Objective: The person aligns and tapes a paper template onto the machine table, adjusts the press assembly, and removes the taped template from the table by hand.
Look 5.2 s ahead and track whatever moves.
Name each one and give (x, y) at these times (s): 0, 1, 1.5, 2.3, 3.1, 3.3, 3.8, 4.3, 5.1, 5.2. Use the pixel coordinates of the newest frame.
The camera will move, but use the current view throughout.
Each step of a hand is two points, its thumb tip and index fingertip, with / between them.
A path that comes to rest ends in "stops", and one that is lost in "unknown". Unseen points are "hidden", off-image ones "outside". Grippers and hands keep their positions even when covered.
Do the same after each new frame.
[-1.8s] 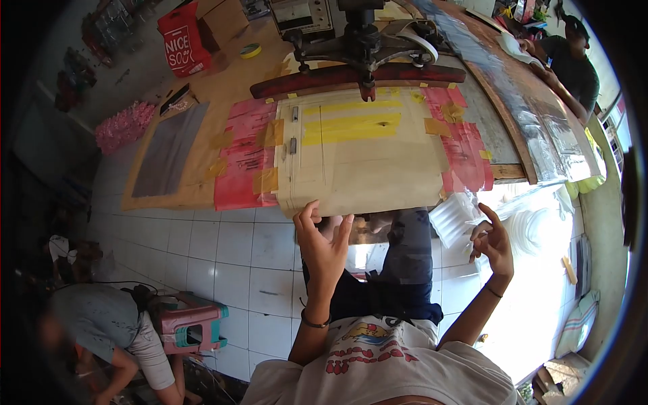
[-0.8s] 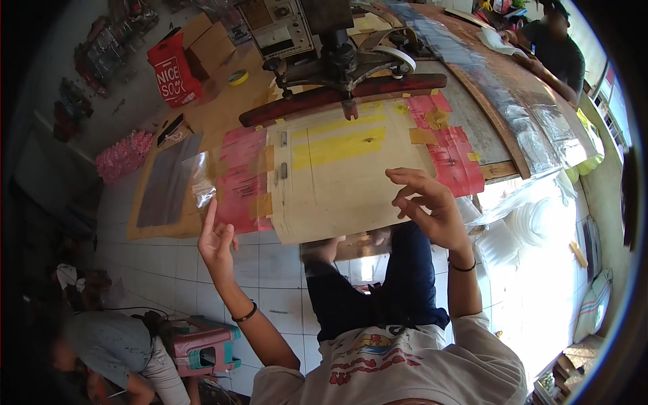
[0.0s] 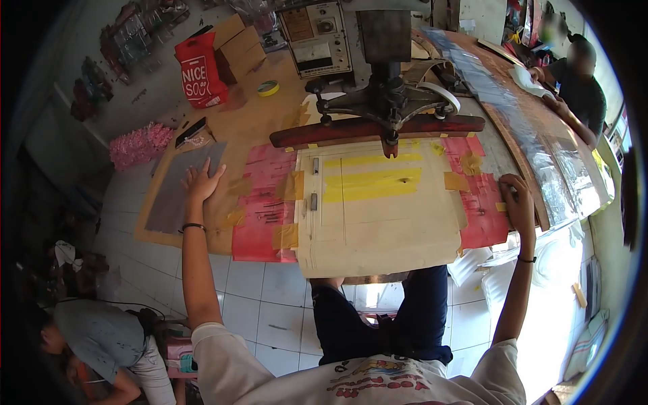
left hand: (225, 167)/(208, 160) (222, 166)/(211, 153) (242, 220)/(224, 197) (238, 244)/(216, 230) (242, 223)/(219, 224) (236, 222)/(217, 216) (230, 221)/(214, 210) (204, 199)/(191, 199) (242, 243)/(226, 238) (239, 237)/(222, 232)
right hand: (505, 187)/(502, 182) (507, 187)/(503, 182) (504, 243)/(514, 232) (496, 235)/(482, 239) (461, 228)/(460, 237) (460, 230)/(460, 233) (461, 229)/(461, 224) (460, 230)/(462, 224) (457, 227)/(455, 219) (456, 228)/(456, 217)

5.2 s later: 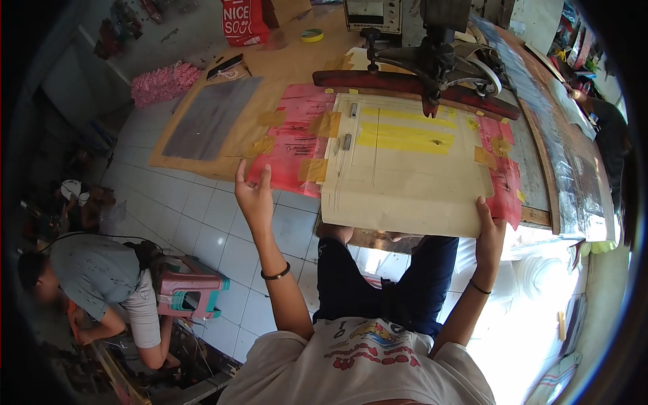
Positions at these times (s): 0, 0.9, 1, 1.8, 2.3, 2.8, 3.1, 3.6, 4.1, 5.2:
left hand: (266, 164)/(247, 158) (264, 147)/(241, 139) (266, 146)/(243, 138) (266, 145)/(239, 138) (258, 144)/(233, 134) (233, 122)/(220, 119) (209, 117)/(206, 125) (217, 121)/(214, 127) (224, 126)/(218, 127) (307, 198)/(293, 189)

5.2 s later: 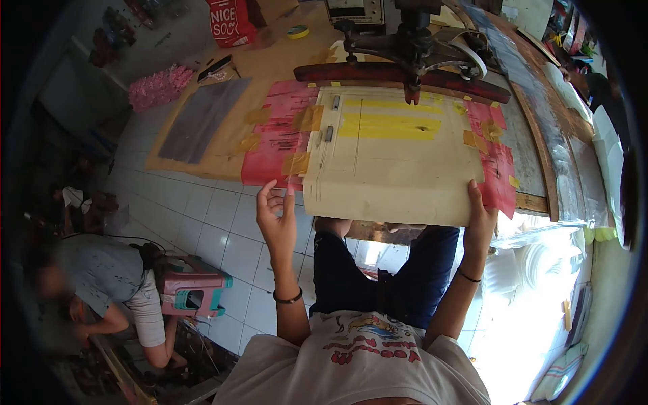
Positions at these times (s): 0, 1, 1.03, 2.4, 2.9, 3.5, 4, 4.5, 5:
left hand: (291, 191)/(278, 183) (228, 147)/(242, 132) (228, 147)/(243, 133) (236, 122)/(252, 117) (281, 183)/(292, 173) (301, 171)/(309, 168) (300, 173)/(307, 168) (300, 168)/(308, 166) (302, 168)/(307, 165)
right hand: (474, 182)/(476, 171) (473, 182)/(471, 176) (473, 182)/(471, 176) (478, 179)/(470, 187) (515, 174)/(503, 166) (510, 144)/(511, 143) (500, 136)/(508, 129) (501, 129)/(510, 126) (500, 125)/(495, 132)

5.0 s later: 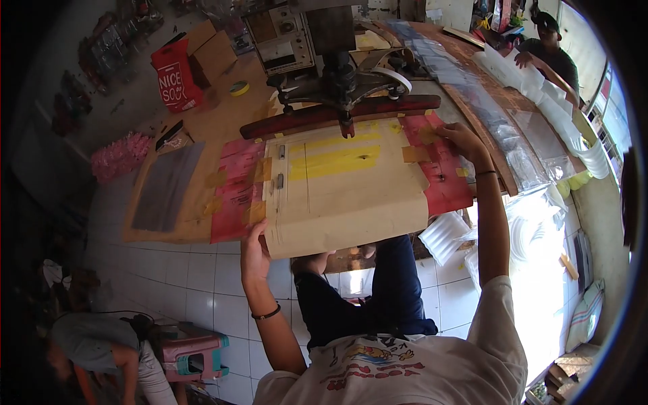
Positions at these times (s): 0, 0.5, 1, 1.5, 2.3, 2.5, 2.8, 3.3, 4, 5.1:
beige paper template with yellow stripes and red side flaps: (336, 177) (336, 174) (335, 177) (340, 181) (339, 196) (334, 195) (337, 194) stops
left hand: (263, 219)/(267, 215) (268, 218)/(268, 213) (268, 220)/(264, 211) (245, 242)/(254, 252) (264, 115)/(262, 107) (271, 109)/(265, 104) (276, 107)/(266, 104) (269, 111)/(268, 98) (267, 100)/(268, 102) (265, 97)/(267, 97)
right hand: (435, 130)/(434, 137) (432, 119)/(431, 123) (434, 120)/(431, 125) (439, 113)/(436, 119) (405, 92)/(403, 98) (397, 92)/(399, 98) (400, 97)/(397, 95) (402, 99)/(395, 93) stops

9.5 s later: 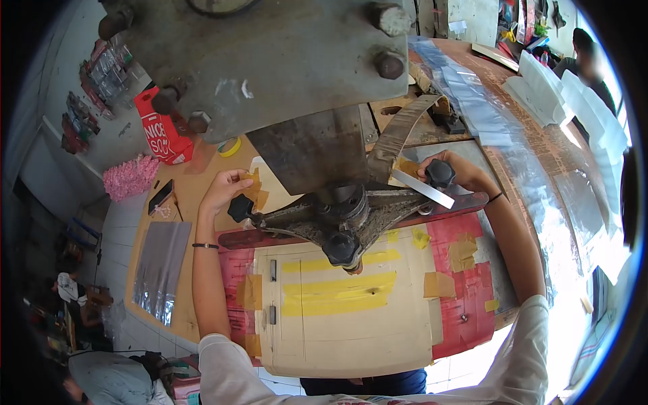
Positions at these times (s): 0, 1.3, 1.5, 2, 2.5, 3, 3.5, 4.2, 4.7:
beige paper template with yellow stripes and red side flaps: (338, 311) (334, 313) (334, 313) (333, 315) (333, 313) (335, 322) (332, 322) (339, 301) (343, 291)
left hand: (252, 180)/(253, 176) (250, 181)/(253, 177) (249, 181)/(252, 176) (245, 183)/(248, 177) (241, 175)/(243, 173) (244, 179)/(248, 181) (249, 176)/(251, 177) (245, 191)/(247, 187) (219, 240)/(218, 223)
right hand: (429, 181)/(422, 177) (425, 180)/(418, 178) (425, 181)/(418, 177) (427, 151)/(422, 148) (417, 169)/(412, 157) (407, 167)/(409, 168) (410, 158)/(409, 161) (411, 155)/(406, 152) (459, 179)/(453, 167)

